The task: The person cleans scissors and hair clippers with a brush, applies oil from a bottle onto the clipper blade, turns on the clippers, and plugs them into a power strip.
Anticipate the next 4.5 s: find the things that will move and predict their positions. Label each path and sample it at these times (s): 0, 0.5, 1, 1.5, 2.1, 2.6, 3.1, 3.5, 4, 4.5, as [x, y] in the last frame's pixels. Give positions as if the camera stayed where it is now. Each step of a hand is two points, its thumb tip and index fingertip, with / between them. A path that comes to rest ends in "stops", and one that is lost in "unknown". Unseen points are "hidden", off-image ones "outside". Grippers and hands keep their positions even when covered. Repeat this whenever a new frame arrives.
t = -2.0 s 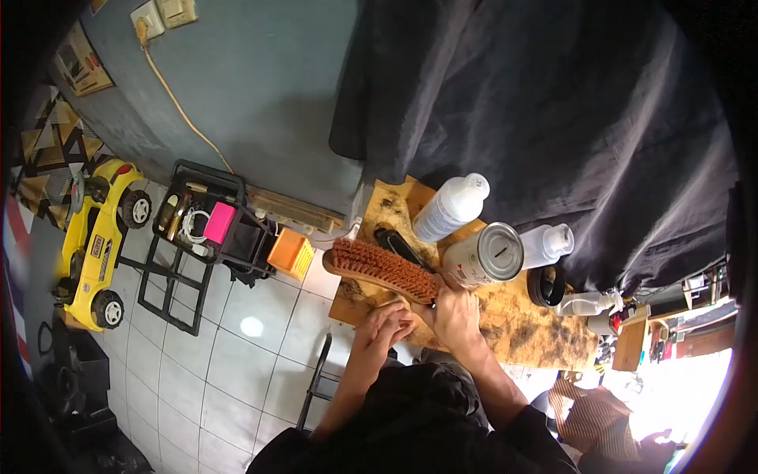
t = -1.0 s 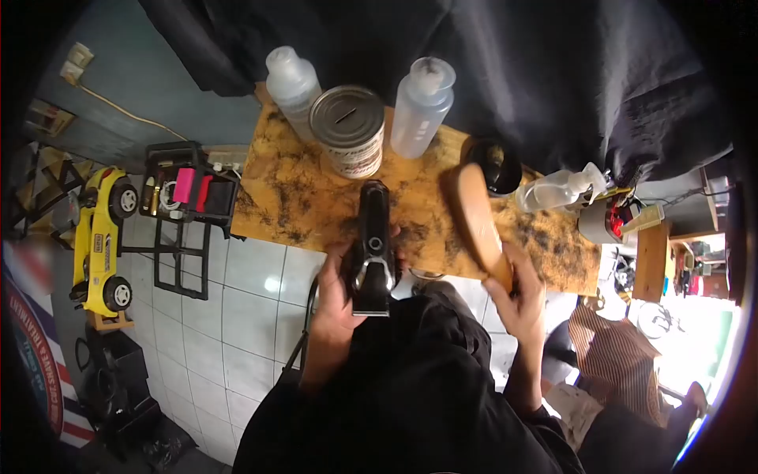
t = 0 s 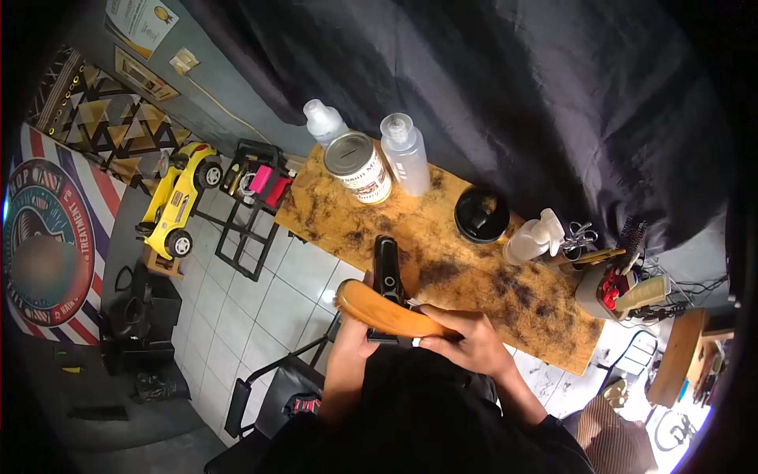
wooden bristle brush: [392, 315] [359, 303] [345, 296] [366, 291] [361, 299] [362, 301] [359, 299] [411, 250] [418, 242] [438, 223]
black hair clipper: [386, 282] [362, 258] [368, 255] [375, 247] [385, 249] [388, 249] [377, 247] [372, 255] [374, 259] [376, 267]
left hand: [364, 281]/[387, 282] [339, 251]/[365, 255] [351, 242]/[370, 258] [360, 227]/[383, 234] [367, 228]/[404, 236] [366, 234]/[407, 240] [364, 238]/[390, 238] [364, 247]/[386, 244] [358, 240]/[382, 244] [372, 280]/[396, 259]
right hand: [424, 340]/[428, 299] [378, 333]/[385, 297] [350, 324]/[368, 291] [377, 318]/[392, 285] [385, 326]/[398, 290] [386, 323]/[395, 291] [388, 322]/[400, 292] [415, 287]/[434, 262] [419, 284]/[444, 259] [435, 265]/[460, 245]

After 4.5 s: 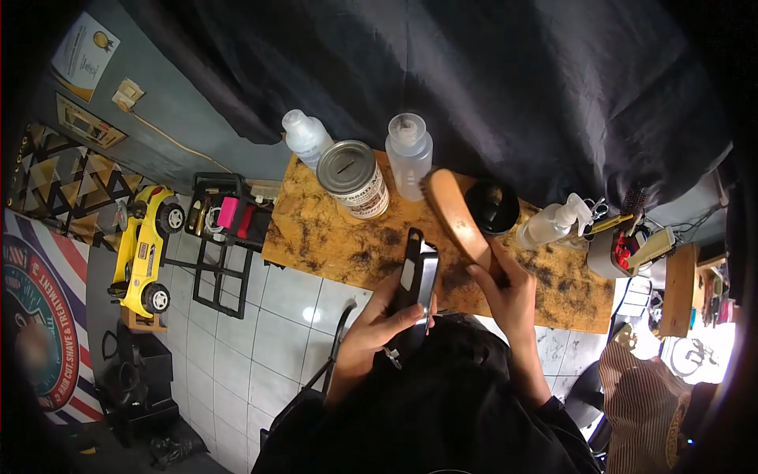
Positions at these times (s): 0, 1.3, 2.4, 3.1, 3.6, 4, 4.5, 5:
wooden bristle brush: [463, 226] [426, 319] [453, 251] [424, 302] [422, 314] [437, 291] [444, 258] [445, 239]
black hair clipper: [416, 290] [386, 273] [399, 274] [388, 255] [408, 258] [389, 260] [384, 258] [395, 265]
left hand: [421, 307]/[433, 276] [362, 255]/[399, 246] [379, 243]/[404, 246] [371, 245]/[404, 243] [379, 255]/[410, 247] [377, 252]/[403, 257] [360, 249]/[396, 242] [369, 259]/[407, 254]
right hand: [471, 272]/[489, 245] [455, 342]/[456, 307] [466, 297]/[477, 268] [448, 330]/[452, 294] [453, 337]/[455, 296] [462, 318]/[469, 280] [456, 304]/[469, 271] [458, 284]/[475, 253]

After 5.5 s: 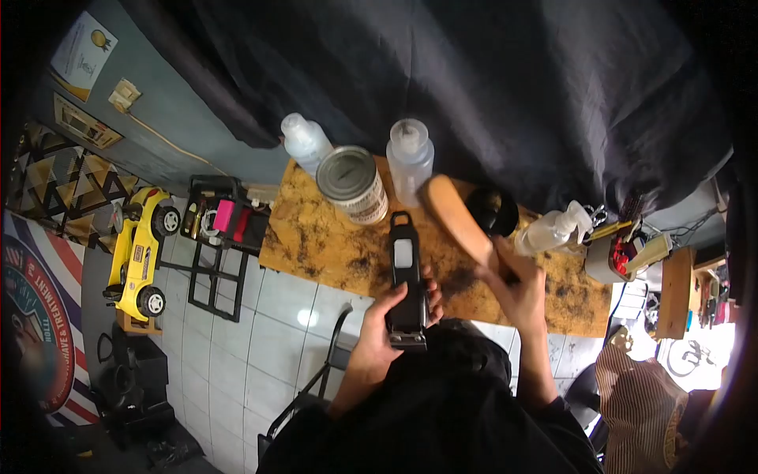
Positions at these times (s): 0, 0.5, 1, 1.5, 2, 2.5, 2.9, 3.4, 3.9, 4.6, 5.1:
wooden bristle brush: [464, 228] [493, 224] [475, 229] [434, 276] [410, 318] [400, 322] [431, 294] [477, 273] [467, 272] [483, 337] [497, 311]
black hair clipper: [406, 282] [420, 282] [421, 292] [409, 295] [404, 264] [400, 261] [383, 260] [389, 266] [431, 301] [442, 306] [443, 306]
left hand: [397, 279]/[424, 272] [403, 278]/[432, 271] [406, 276]/[445, 276] [393, 262]/[423, 260] [383, 253]/[408, 251] [378, 247]/[407, 249] [366, 250]/[399, 248] [362, 250]/[400, 245] [443, 287]/[442, 267] [444, 293]/[458, 294] [443, 289]/[461, 287]
right hand: [477, 277]/[492, 248] [496, 278]/[508, 258] [481, 267]/[499, 249] [452, 315]/[466, 282] [437, 341]/[447, 309] [430, 346]/[443, 311] [448, 331]/[469, 295] [478, 319]/[493, 292] [471, 318]/[500, 288] [477, 372]/[502, 351] [484, 358]/[508, 333]

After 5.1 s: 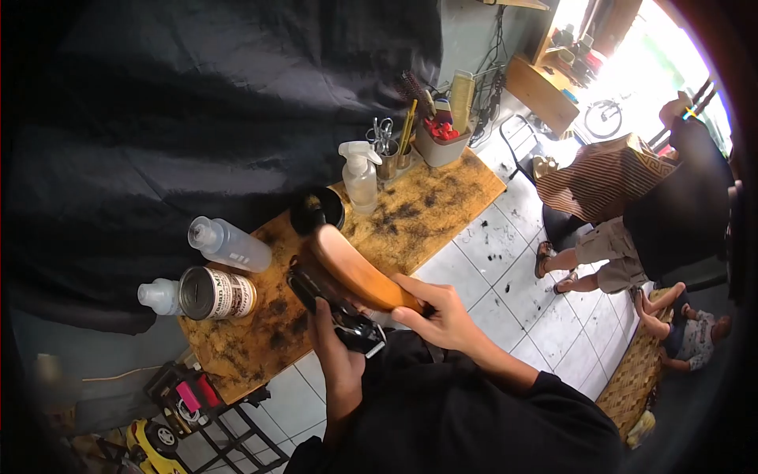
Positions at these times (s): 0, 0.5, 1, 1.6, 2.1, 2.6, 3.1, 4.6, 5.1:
wooden bristle brush: [364, 277] [361, 246] [357, 245] [348, 209] [328, 209] [323, 235] [347, 253] [408, 219] [435, 229]
black hair clipper: [335, 312] [342, 289] [365, 288] [331, 282] [325, 295] [304, 321] [324, 331] [461, 289] [405, 280]
left hand: [318, 302]/[337, 286] [334, 284]/[344, 268] [324, 262]/[349, 248] [303, 277]/[338, 263] [292, 294]/[326, 275] [286, 325]/[306, 303] [301, 328]/[328, 312] [462, 287]/[469, 268] [370, 284]/[382, 237]
right hand: [393, 316]/[394, 280] [396, 288]/[392, 256] [396, 275]/[391, 243] [376, 247]/[377, 207] [359, 247]/[359, 215] [349, 270]/[355, 240] [373, 289]/[380, 258] [454, 239]/[437, 218] [471, 242]/[460, 222]

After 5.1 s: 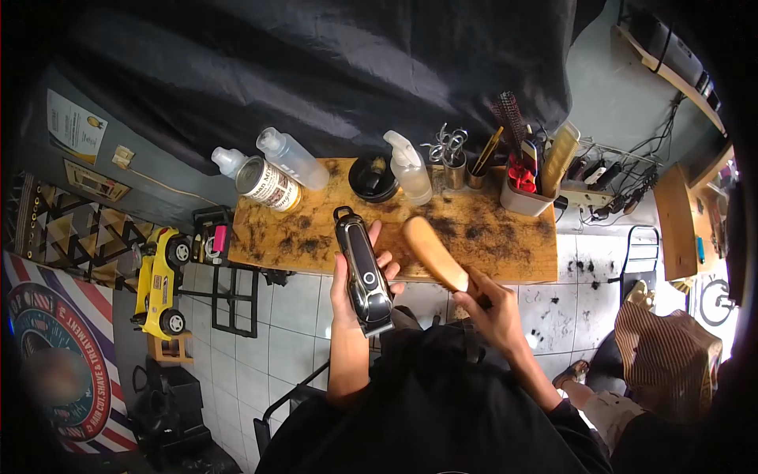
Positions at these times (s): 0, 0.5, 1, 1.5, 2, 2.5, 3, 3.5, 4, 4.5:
wooden bristle brush: [439, 258] [450, 227] [445, 242] [465, 234] [461, 233] [491, 263] [500, 262] [363, 288] [320, 223] [322, 235]
black hair clipper: [364, 273] [415, 298] [412, 304] [430, 293] [437, 297] [438, 303] [417, 266] [352, 302] [286, 291] [274, 294]
left hand: [331, 252]/[378, 228] [401, 271]/[430, 266] [402, 283]/[425, 271] [437, 309]/[438, 257] [429, 313]/[440, 267] [437, 323]/[459, 291] [407, 289]/[368, 241] [320, 262]/[353, 259] [270, 263]/[299, 269] [269, 255]/[296, 271]
right hand: [457, 295]/[470, 271] [464, 273]/[481, 245] [459, 287]/[475, 253] [475, 281]/[494, 249] [478, 279]/[489, 257] [457, 324]/[462, 275] [444, 304]/[449, 272] [364, 330]/[388, 284] [323, 251]/[337, 230] [314, 265]/[334, 251]

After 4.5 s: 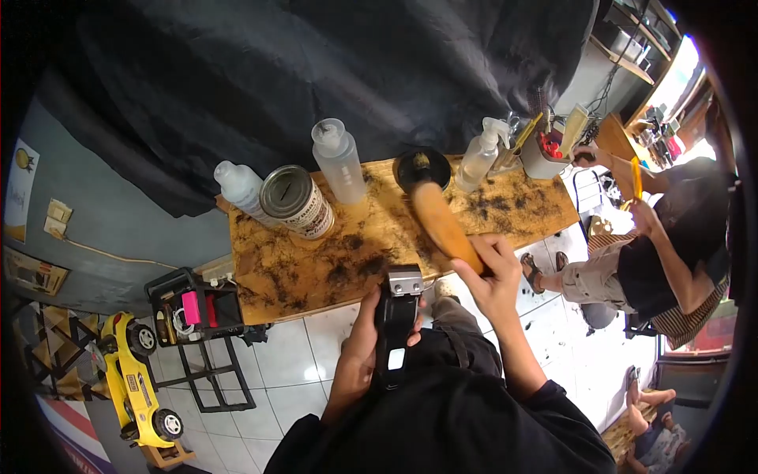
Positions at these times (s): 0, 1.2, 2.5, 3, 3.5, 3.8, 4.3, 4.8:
wooden bristle brush: [448, 231] [458, 251] [473, 224] [455, 229] [463, 219] [479, 199] [449, 222] [442, 231]
black hair clipper: [398, 326] [430, 283] [434, 254] [437, 257] [445, 254] [418, 239] [408, 250] [414, 269]
left hand: [372, 282]/[414, 287] [443, 271]/[419, 242] [442, 273]/[428, 230] [438, 275]/[435, 226] [441, 273]/[443, 227] [444, 252]/[408, 217] [435, 259]/[401, 231] [436, 270]/[410, 243]
right hand: [451, 266]/[467, 242] [474, 285]/[478, 251] [485, 261]/[490, 235] [472, 266]/[474, 232] [475, 251]/[480, 218] [486, 240]/[494, 208] [464, 256]/[469, 217] [464, 264]/[463, 235]

